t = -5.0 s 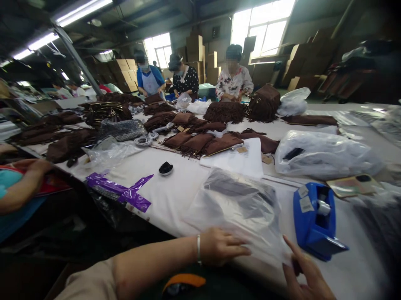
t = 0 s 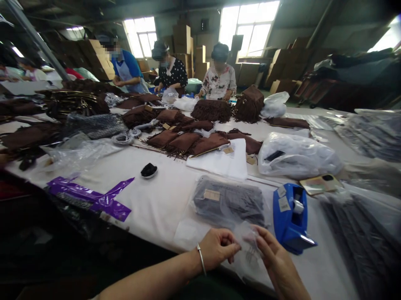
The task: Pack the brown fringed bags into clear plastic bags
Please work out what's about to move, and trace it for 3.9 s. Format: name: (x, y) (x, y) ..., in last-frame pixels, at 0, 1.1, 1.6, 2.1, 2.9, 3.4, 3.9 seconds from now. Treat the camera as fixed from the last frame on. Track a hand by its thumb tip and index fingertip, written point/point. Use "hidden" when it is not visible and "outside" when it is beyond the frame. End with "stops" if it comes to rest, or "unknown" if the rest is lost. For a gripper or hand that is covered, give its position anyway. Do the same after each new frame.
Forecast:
clear plastic bag with fringed bag inside: (228, 208) (225, 203) (227, 207) (230, 206) (228, 207) (225, 225) (228, 223)
left hand: (246, 249)/(240, 251) (205, 225)/(210, 224) (195, 239)/(205, 225) (187, 246)/(208, 235) (184, 216)/(189, 215) (183, 208)/(185, 204) (218, 219)/(214, 217)

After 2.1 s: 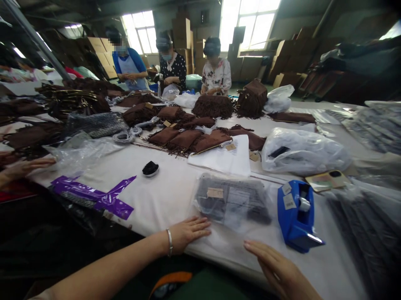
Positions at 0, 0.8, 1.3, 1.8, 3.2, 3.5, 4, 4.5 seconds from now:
clear plastic bag with fringed bag inside: (233, 204) (231, 206) (228, 224) (231, 222) (231, 223) (228, 222) (228, 220) (224, 221)
left hand: (189, 245)/(211, 234) (186, 215)/(192, 214) (185, 207)/(187, 203) (221, 218)/(217, 216) (220, 219)/(216, 216) (220, 219)/(216, 216) (218, 218)/(215, 214) (198, 208)/(195, 208)

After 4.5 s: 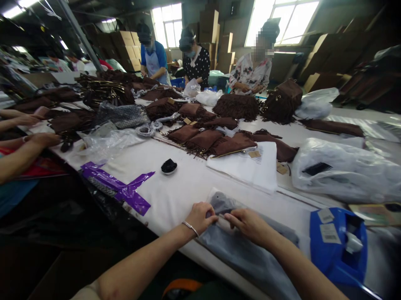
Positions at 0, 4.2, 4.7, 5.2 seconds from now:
brown fringed bag with tag and strap: (204, 140) (205, 121) (249, 208) (239, 211)
left hand: (217, 218)/(214, 217) (202, 112)/(202, 112) unknown

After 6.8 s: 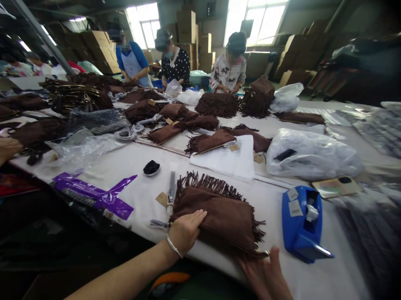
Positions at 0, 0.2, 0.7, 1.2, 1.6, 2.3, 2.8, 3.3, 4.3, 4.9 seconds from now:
brown fringed bag with tag and strap: (216, 217) (217, 228) (214, 229) (206, 222) (210, 223) (209, 222) (211, 219) (220, 221) (217, 221) (223, 219)
left hand: (194, 228)/(207, 214) (194, 242)/(209, 227) (236, 258)/(244, 238) (190, 244)/(198, 238) (151, 229)/(156, 227) (166, 242)/(169, 252) (176, 223)/(178, 217) (167, 215)/(170, 207) (169, 197)/(170, 188) (152, 188)/(143, 182)
right hand: (273, 242)/(242, 233) (275, 232)/(247, 226) (290, 239)/(263, 218) (220, 235)/(226, 214) (204, 251)/(199, 228) (185, 249)/(171, 236) (196, 239)/(182, 226) (199, 242)/(188, 227) (201, 250)/(191, 235) (194, 239)/(190, 219)

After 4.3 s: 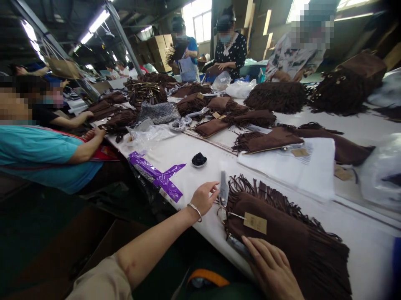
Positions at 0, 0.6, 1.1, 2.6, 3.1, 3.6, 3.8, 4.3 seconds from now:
brown fringed bag with tag and strap: (282, 238) (288, 237) (284, 233) (297, 246) (296, 245) (298, 245) (299, 246) (296, 241)
left hand: (220, 192)/(222, 183) (201, 178)/(193, 170) (185, 200)/(184, 199) (229, 240)/(241, 254) unknown
right hand: (253, 260)/(244, 240) (244, 244)/(243, 222) (224, 211)/(225, 211) (254, 237)/(244, 221) (254, 237)/(244, 222) (256, 239)/(243, 222) (249, 245)/(244, 224) (266, 247)/(253, 224)

